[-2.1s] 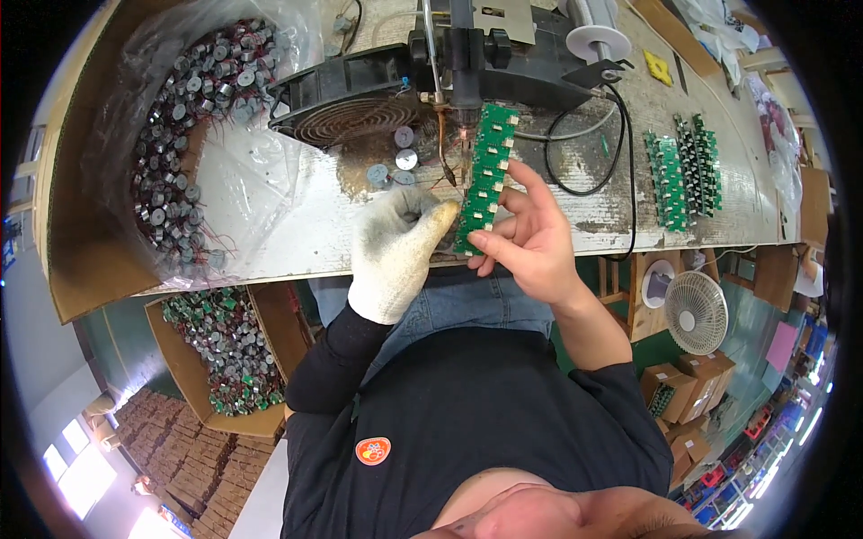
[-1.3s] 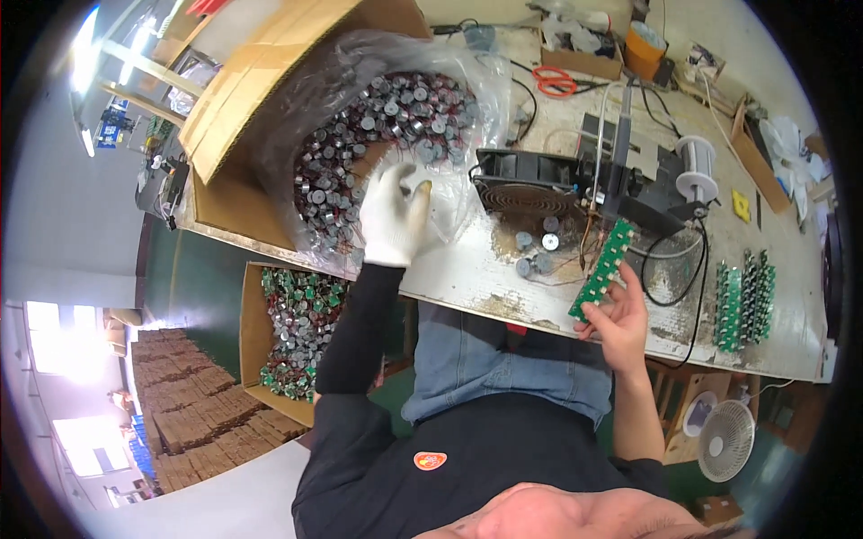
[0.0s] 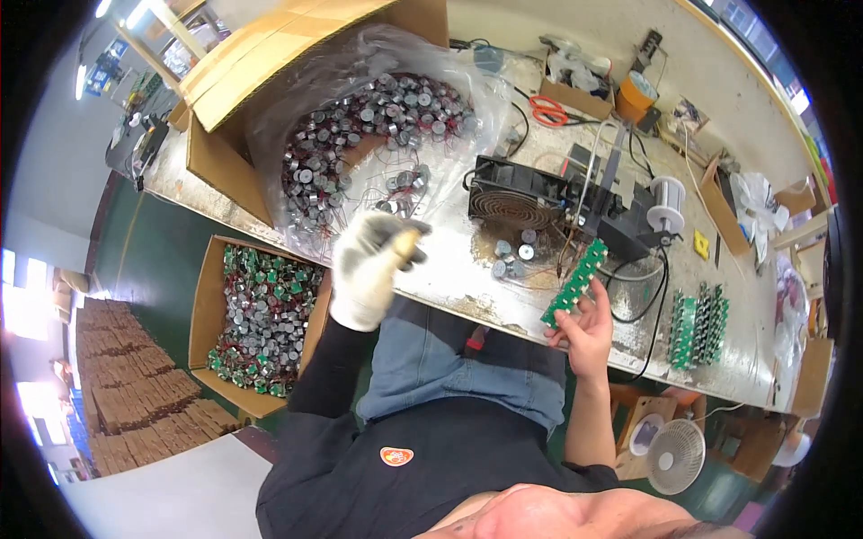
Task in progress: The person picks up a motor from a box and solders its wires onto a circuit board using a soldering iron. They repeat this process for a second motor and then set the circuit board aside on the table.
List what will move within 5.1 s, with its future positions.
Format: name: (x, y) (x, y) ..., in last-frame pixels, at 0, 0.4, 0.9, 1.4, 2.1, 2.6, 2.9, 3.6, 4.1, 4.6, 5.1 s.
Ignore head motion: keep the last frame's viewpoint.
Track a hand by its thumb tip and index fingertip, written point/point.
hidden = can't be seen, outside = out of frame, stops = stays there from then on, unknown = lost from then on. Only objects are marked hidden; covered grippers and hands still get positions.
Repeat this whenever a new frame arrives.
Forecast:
small round motor with wires: hidden (436, 259) (485, 263) (494, 265) (499, 263) (499, 265) (499, 264) (498, 262) (495, 269) stops
left hand: (410, 230)/(405, 226) (436, 240)/(424, 236) (500, 283)/(499, 279) (534, 304)/(531, 305) (536, 300)/(532, 300) (538, 301)/(533, 303) (535, 298)/(530, 298) (530, 297)/(527, 299) (426, 241)/(418, 227) (425, 198)/(418, 187) (460, 269)/(458, 263)

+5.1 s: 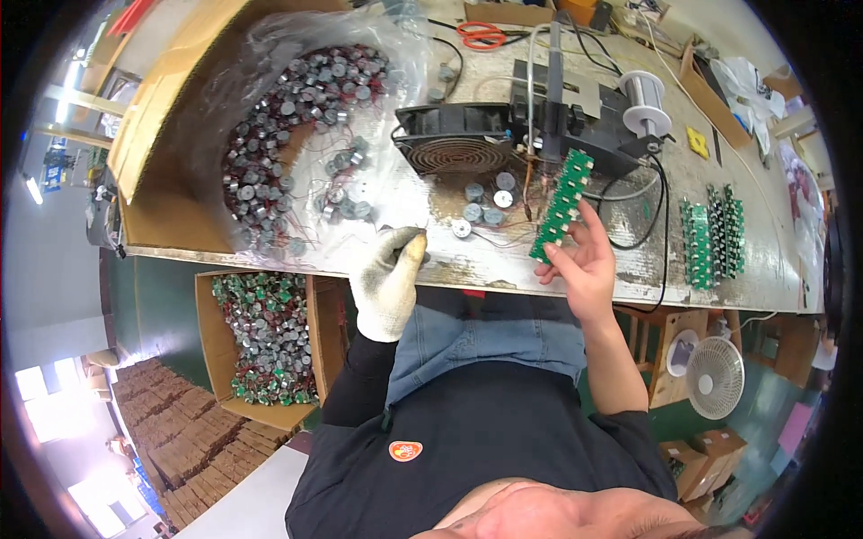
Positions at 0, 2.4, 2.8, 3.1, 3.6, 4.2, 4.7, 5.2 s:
small round motor with wires: (386, 232) (463, 220) stops
left hand: (420, 240)/(419, 233) (515, 247)/(515, 249) stops

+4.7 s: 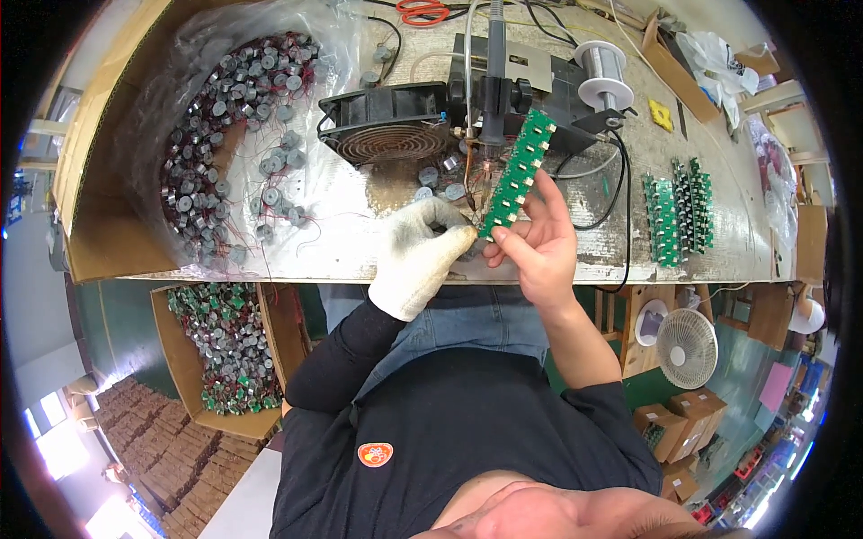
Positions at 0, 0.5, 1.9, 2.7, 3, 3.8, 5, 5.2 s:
green circuit board strip: (518, 175) (514, 182) (520, 178) (510, 185) (507, 187) (559, 300) (621, 186) (617, 186)
left hand: (467, 232)/(464, 233) (465, 235)/(463, 237) (464, 233)/(461, 230) (467, 233)/(464, 238) (454, 233)/(454, 236) (572, 292)/(580, 267) (640, 213)/(640, 204) (643, 216)/(640, 205)

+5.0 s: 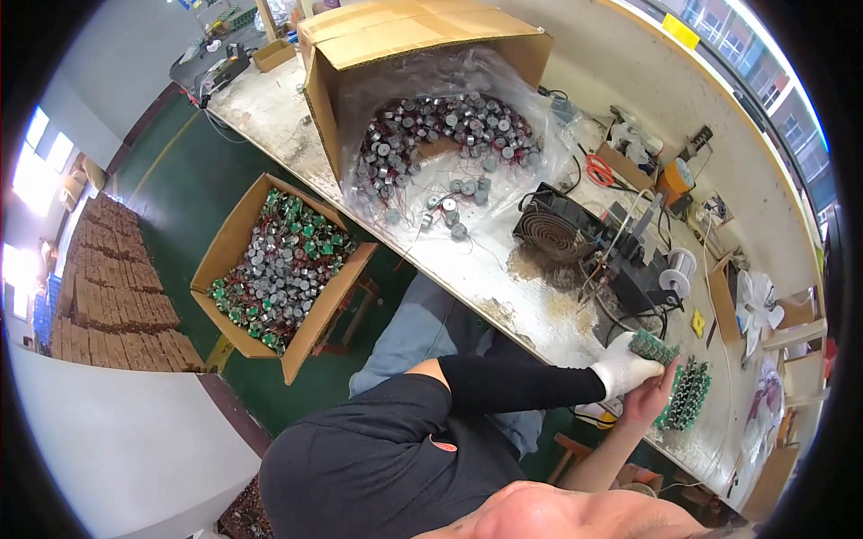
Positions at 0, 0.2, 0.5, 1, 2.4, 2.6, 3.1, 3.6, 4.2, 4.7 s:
green circuit board strip: (653, 348) (650, 348) (656, 345) (643, 342) (647, 342) (650, 335) (536, 339) (258, 228) hidden hidden
left hand: (659, 365)/(661, 360) (660, 368)/(661, 360) (659, 362)/(661, 355) (649, 358)/(655, 345) (641, 342)/(642, 335) (633, 337)/(645, 324) (546, 365)/(549, 354) (289, 225)/(285, 226) (391, 238)/(399, 226) (409, 214)/(412, 202)
right hand: (679, 362)/(666, 350) (676, 364)/(666, 350) (675, 358)/(665, 344) (666, 354)/(658, 342) (652, 338)/(651, 332) (646, 339)/(651, 331) (639, 381)/(645, 374) (629, 359)/(632, 357) (622, 362)/(624, 362) (605, 353)/(614, 358)

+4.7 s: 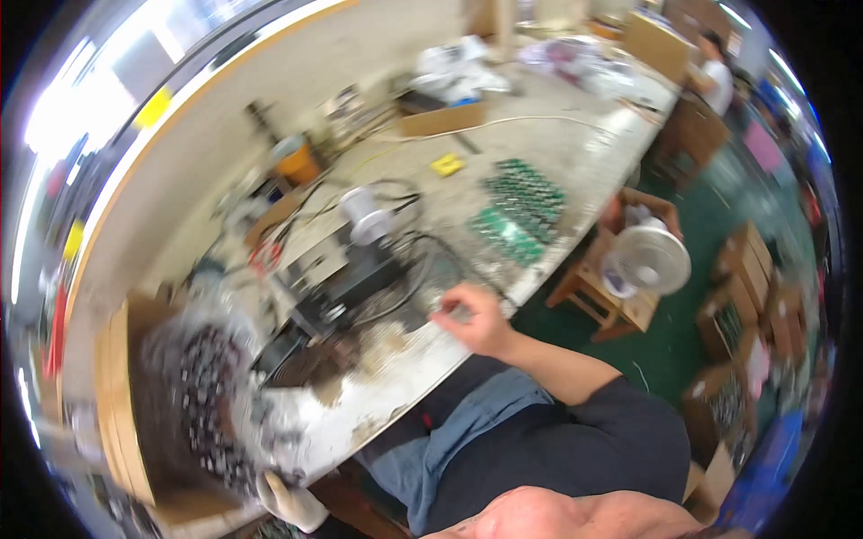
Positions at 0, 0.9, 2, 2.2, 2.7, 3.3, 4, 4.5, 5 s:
green circuit board strip: hidden (545, 139) (410, 387) (400, 388) (393, 391) (393, 391) (396, 394) (398, 389) (410, 367)
left hand: (271, 470)/(264, 460) (337, 395)/(336, 388) (372, 387)/(377, 384) (379, 383)/(383, 379) (383, 380)/(387, 378) (381, 381)/(385, 379) (381, 383)/(386, 381) (383, 379)/(387, 378) (326, 431)/(307, 427)
right hand: (438, 318)/(448, 307) (552, 147)/(555, 144) (422, 375)/(414, 351) (413, 377)/(404, 354) (411, 382)/(400, 357) (410, 382)/(399, 357) (412, 384)/(402, 358) (415, 382)/(405, 355) (424, 360)/(411, 318)

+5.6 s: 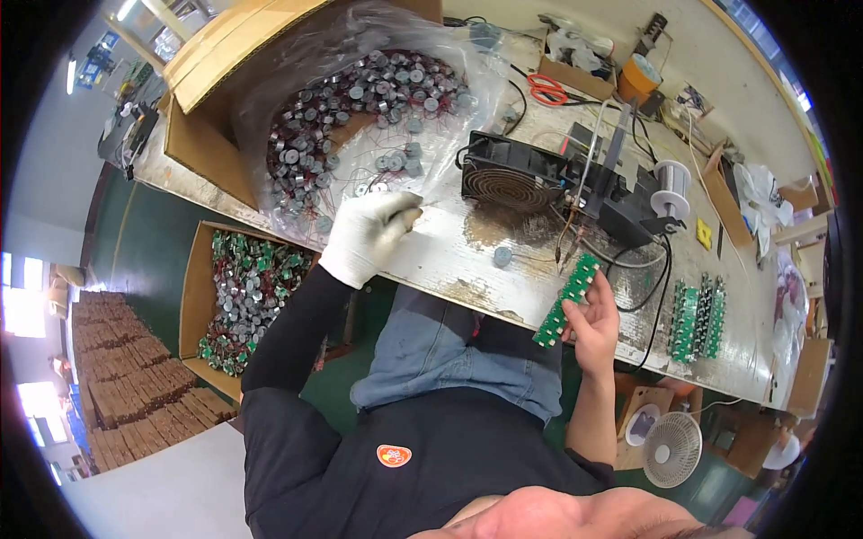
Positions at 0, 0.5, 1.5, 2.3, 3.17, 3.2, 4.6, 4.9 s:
green circuit board strip: (566, 300) (564, 302) (550, 308) stops
left hand: (413, 216)/(418, 201) (456, 239)/(459, 231) (532, 287)/(530, 291) (529, 283)/(524, 286) (530, 283)/(525, 288) (530, 283)/(525, 288) (536, 283)/(526, 288) (537, 279)/(524, 285)
right hand: (568, 305)/(590, 266) (565, 308)/(588, 269) (549, 320)/(564, 285) (544, 317)/(559, 284) stops

